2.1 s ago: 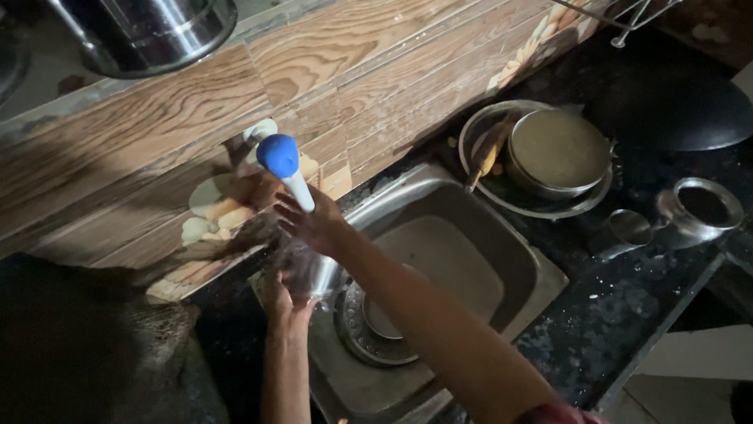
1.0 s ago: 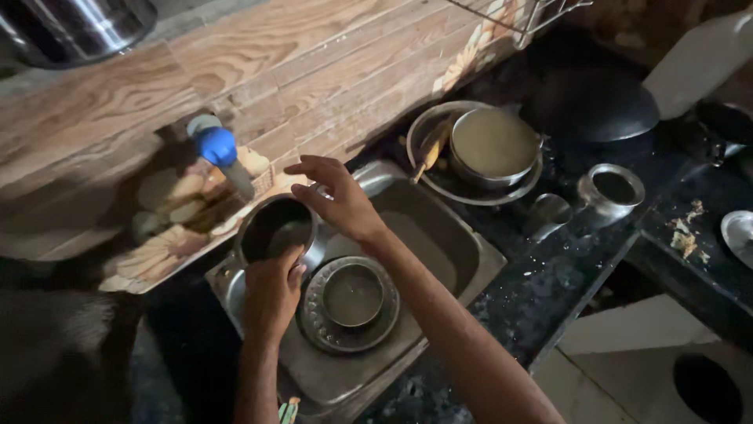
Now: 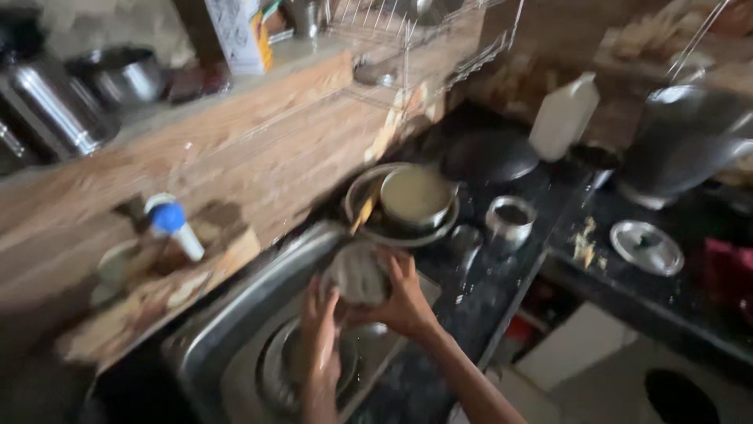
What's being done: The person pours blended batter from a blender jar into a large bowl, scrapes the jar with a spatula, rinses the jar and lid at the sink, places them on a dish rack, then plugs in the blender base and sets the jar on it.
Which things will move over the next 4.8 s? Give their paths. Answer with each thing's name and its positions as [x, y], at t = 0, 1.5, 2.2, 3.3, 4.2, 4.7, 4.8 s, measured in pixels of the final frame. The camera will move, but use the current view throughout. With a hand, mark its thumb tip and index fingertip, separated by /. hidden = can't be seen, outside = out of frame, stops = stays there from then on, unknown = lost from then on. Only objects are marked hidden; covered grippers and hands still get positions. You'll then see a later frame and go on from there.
steel blender jar: [358, 276] [527, 31] [473, 35] [492, 29] hidden hidden hidden
left hand: [331, 295]/[316, 285] [444, 102]/[445, 58] [447, 115]/[442, 63] [514, 156]/[494, 123] [689, 357]/[686, 327] outside outside
right hand: [353, 313]/[379, 246] [493, 64]/[533, 40] [447, 57]/[478, 24] [564, 151]/[602, 123] outside outside outside

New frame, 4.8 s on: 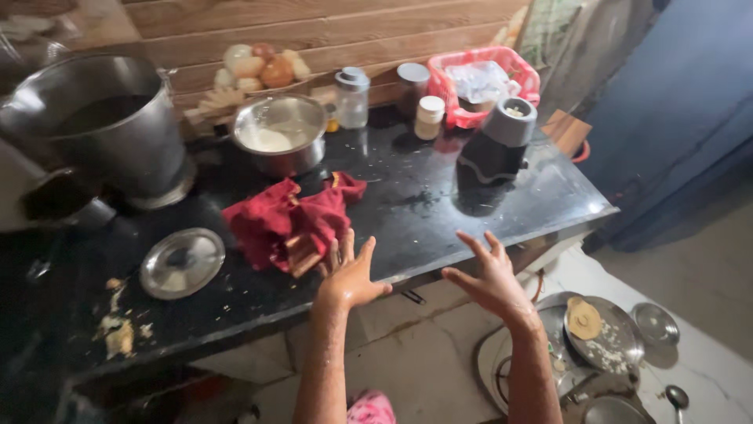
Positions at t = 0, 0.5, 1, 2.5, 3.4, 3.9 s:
grey and black blender base: [499, 139] [499, 139] [499, 139] [514, 147] [525, 135] [525, 133]
left hand: [388, 291]/[368, 235] [450, 204]/[436, 158] [515, 143]/[496, 94] [538, 150]/[523, 93] [537, 149]/[514, 102] [538, 145]/[515, 99]
right hand: [443, 276]/[458, 234] [529, 205]/[553, 179] [549, 161]/[567, 142] [529, 183]/[527, 184] [531, 168]/[552, 135] [525, 156]/[539, 129]

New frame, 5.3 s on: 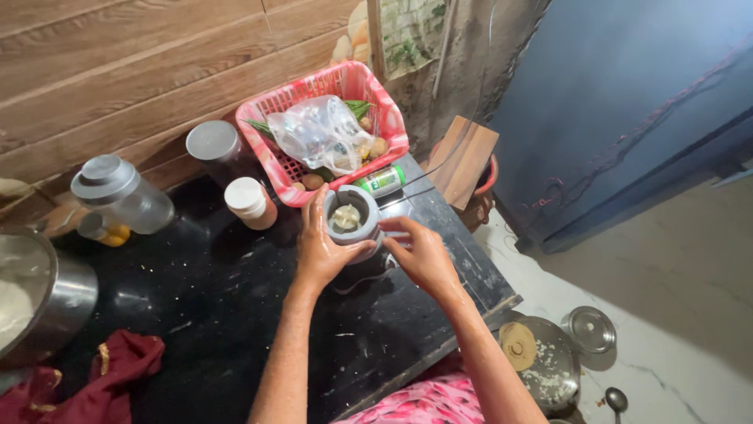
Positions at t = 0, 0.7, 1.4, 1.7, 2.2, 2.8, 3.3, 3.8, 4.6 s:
grey and black blender base: [353, 231] [340, 246] stops
black power cord with plug: [433, 171] [433, 171] [433, 171] [433, 171] outside outside outside [338, 3] outside
left hand: [372, 245]/[322, 183] [354, 222]/[324, 178] outside outside outside outside outside outside [165, 130]/[127, 117]
right hand: [383, 240]/[381, 223] [378, 192]/[376, 179] outside outside outside outside outside [480, 7]/[482, 7] [326, 57]/[300, 39]

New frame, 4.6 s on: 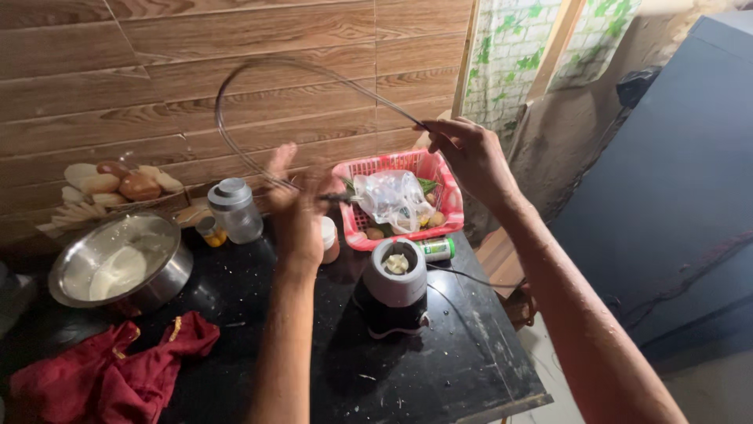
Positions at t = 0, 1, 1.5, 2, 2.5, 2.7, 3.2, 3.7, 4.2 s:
black power cord with plug: [318, 71] [323, 225] [382, 324] [342, 302] [338, 334] [338, 345] [311, 351] [299, 358] [289, 362]
left hand: [322, 165]/[295, 150] [335, 225]/[342, 204] [310, 294]/[318, 295] [276, 259]/[269, 266] [332, 274]/[325, 266] [343, 275]/[330, 272] [302, 275]/[297, 276] [285, 279]/[280, 280] [280, 288]/[277, 288]
right hand: [437, 140]/[422, 125] [365, 192]/[359, 175] [386, 295]/[375, 279] [336, 248]/[334, 240] [383, 247]/[365, 238] [388, 245]/[365, 238] [407, 239]/[381, 236] [398, 233]/[403, 223] [290, 287]/[291, 276]

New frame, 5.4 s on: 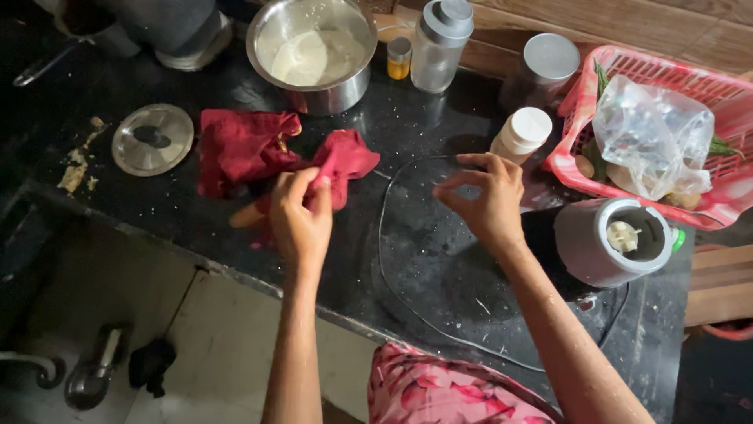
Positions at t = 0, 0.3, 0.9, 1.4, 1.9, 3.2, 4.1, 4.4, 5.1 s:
black power cord with plug: [382, 241] [422, 311] [433, 325] [390, 257] [395, 256] [589, 188] [717, 223] [732, 275] [622, 389]
dark red cloth: [282, 163] [338, 168] [345, 181] [300, 195] [250, 183] stops
left hand: [323, 182]/[317, 178] [393, 197]/[389, 186] [393, 216]/[398, 203] [256, 164]/[254, 164] [335, 211]/[322, 204] [573, 255]/[572, 248] [595, 196]/[600, 195] [625, 198]/[612, 203] [704, 387]/[707, 366]
right hand: [439, 196]/[445, 186] [422, 200]/[423, 190] [424, 208]/[426, 198] [461, 196]/[466, 184] [475, 202]/[480, 179] outside outside outside/[732, 375] [610, 390]/[586, 386]

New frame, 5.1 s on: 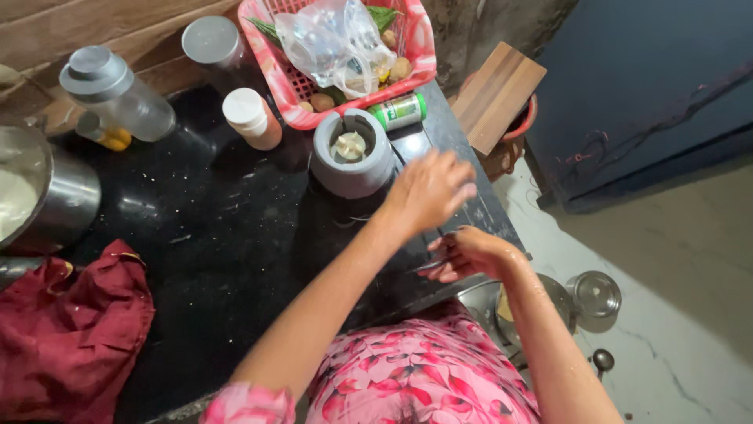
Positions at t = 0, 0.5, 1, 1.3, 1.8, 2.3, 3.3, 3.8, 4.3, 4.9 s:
grey and black blender base: [351, 161] [351, 161] [351, 161] [351, 161] [351, 161] [351, 161] [351, 161] [351, 161] [351, 161] [372, 167]
black power cord with plug: [441, 236] [385, 257] [323, 232] [318, 214] [295, 154] [366, 110] [387, 131] [386, 131] [409, 165] [409, 165]
left hand: [465, 194]/[461, 176] [361, 285]/[353, 283] [306, 239]/[292, 216] [295, 196]/[272, 185] [298, 136]/[296, 115] [351, 117]/[360, 104] [370, 120]/[370, 118] [371, 127]/[357, 125] [355, 132]/[334, 103] [386, 180]/[352, 111]
right hand: [445, 240]/[434, 250] [407, 236]/[415, 229] [340, 254]/[336, 246] [337, 238]/[334, 230] [343, 191]/[342, 181] [408, 132]/[407, 126] [397, 123]/[397, 131] [396, 129]/[397, 130] [407, 139]/[406, 133] [372, 155]/[382, 116]

